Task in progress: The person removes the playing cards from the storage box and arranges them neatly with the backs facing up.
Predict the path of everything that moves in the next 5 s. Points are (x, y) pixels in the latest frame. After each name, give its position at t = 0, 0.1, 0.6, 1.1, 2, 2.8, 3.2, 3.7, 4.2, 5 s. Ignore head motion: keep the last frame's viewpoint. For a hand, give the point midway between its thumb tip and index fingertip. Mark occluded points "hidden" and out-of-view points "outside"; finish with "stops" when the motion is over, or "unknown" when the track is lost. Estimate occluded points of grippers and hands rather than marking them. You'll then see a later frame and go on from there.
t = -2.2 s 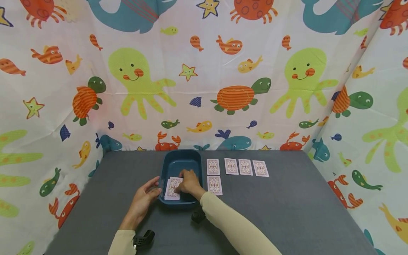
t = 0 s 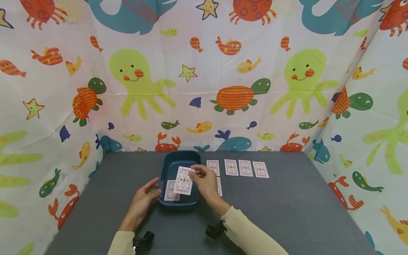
pink-backed playing card: (184, 181) (187, 180) (199, 181) (214, 183) (233, 185) stops
right hand: (193, 169) (195, 169) (206, 170) (220, 172) (238, 175) (239, 177) (238, 177) (238, 177) (239, 174) (230, 168)

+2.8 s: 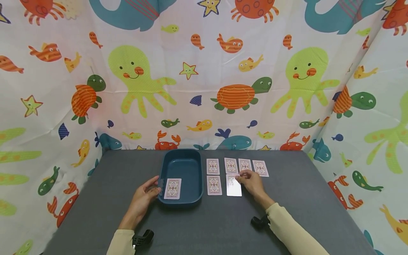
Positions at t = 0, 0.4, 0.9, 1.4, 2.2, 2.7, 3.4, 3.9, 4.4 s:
right hand: (239, 176) (238, 176) (238, 175) (239, 173) (230, 167) (222, 171) (197, 174) (183, 172) (177, 172)

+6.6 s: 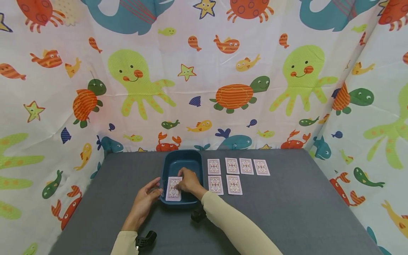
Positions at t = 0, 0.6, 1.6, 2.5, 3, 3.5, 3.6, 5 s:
pink-backed playing card: (175, 187) (173, 184) (178, 172) (200, 180) (215, 184) (228, 184) (230, 185) (249, 185)
right hand: (179, 181) (179, 173) (186, 161) (207, 168) (221, 171) (233, 171) (236, 171) (253, 174)

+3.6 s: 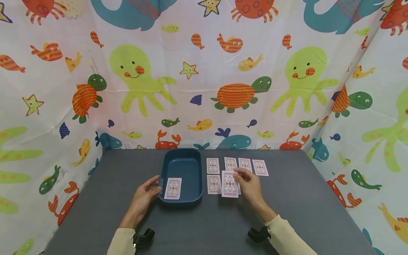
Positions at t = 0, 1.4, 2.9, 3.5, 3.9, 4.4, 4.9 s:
pink-backed playing card: (230, 184) (248, 185) stops
right hand: (235, 171) (252, 174) (253, 175) (250, 170) (242, 166) (232, 165) (220, 166)

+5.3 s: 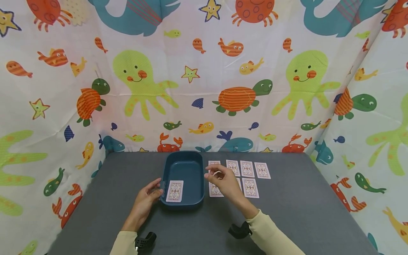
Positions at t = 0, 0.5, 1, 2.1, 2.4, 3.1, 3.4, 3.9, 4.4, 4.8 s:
right hand: (207, 172) (197, 174) (187, 173) (179, 174) (179, 176) (180, 182) (180, 184) (181, 186) (182, 179) (182, 176)

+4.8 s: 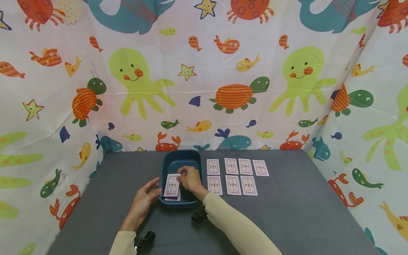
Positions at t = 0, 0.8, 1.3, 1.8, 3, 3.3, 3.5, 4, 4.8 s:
pink-backed playing card: (172, 185) (175, 174) (184, 178) (196, 180) (234, 183) (244, 183) (248, 184) (257, 184) (265, 186)
right hand: (180, 175) (184, 164) (192, 166) (204, 169) (239, 171) (249, 171) (253, 172) (261, 173) (268, 175)

